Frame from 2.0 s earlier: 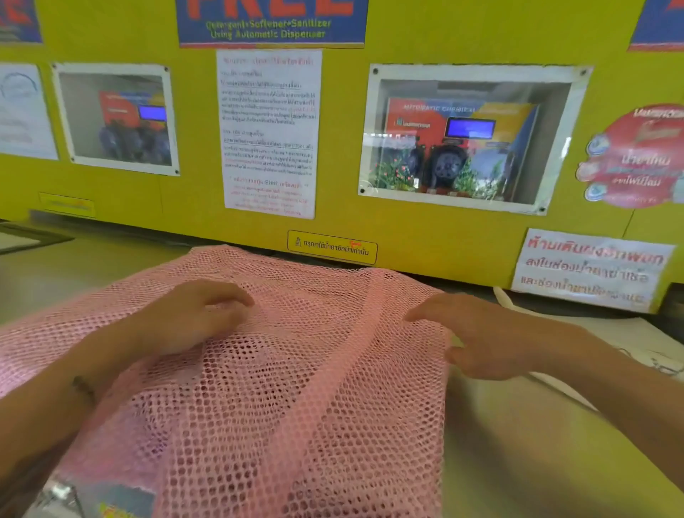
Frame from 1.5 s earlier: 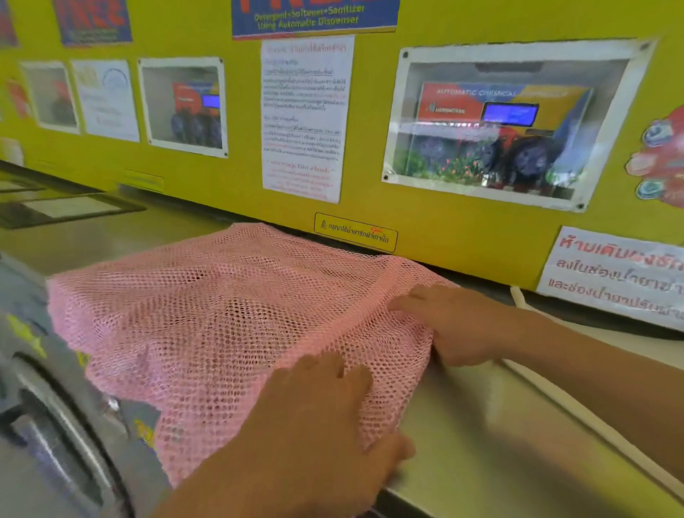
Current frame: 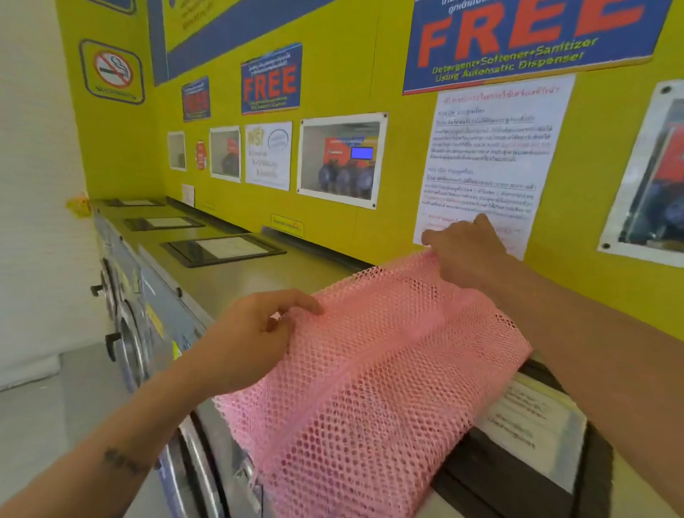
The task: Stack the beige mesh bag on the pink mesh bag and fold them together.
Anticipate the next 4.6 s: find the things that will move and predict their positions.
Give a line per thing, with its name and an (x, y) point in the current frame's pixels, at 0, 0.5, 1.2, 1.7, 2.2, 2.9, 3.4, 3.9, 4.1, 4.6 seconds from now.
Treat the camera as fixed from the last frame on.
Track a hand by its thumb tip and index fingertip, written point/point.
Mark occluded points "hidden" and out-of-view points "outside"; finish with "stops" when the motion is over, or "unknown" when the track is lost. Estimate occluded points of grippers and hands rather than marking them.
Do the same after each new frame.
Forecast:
pink mesh laundry bag: (374, 385) (327, 365) (326, 373) (271, 445) stops
beige mesh laundry bag: hidden hidden hidden hidden hidden hidden (499, 388) (339, 360) (342, 358) (317, 358)
left hand: (292, 314)/(327, 314) (268, 305)/(290, 284) (336, 319)/(339, 306) outside outside outside (367, 259)/(394, 250) (254, 310)/(274, 306) (256, 317)/(274, 313) (221, 341)/(238, 340)
right hand: (450, 253)/(430, 244) (370, 274)/(366, 257) (383, 311)/(388, 293) outside unknown

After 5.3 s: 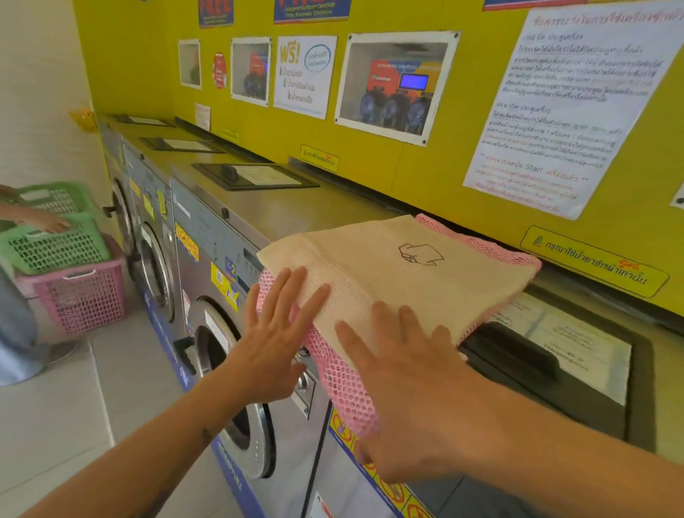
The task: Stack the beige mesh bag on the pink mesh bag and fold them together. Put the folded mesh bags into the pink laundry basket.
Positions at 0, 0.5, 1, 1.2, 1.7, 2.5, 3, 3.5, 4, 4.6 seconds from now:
pink mesh laundry bag: (340, 379) (343, 368) (473, 365) (569, 386) (453, 270) (443, 281) (417, 285) (439, 369) outside outside
beige mesh laundry bag: (395, 278) (389, 273) (449, 295) (529, 295) (521, 308) (515, 319) (457, 342) (478, 475) outside outside
left hand: (302, 365)/(320, 286) (309, 341)/(314, 286) (362, 368)/(396, 356) (426, 366)/(487, 336) (440, 181)/(448, 166) (400, 237)/(418, 222) (381, 265)/(358, 239) (343, 340)/(365, 280) (159, 516)/(210, 432) outside
right hand: (359, 434)/(335, 314) (377, 377)/(354, 337) unknown

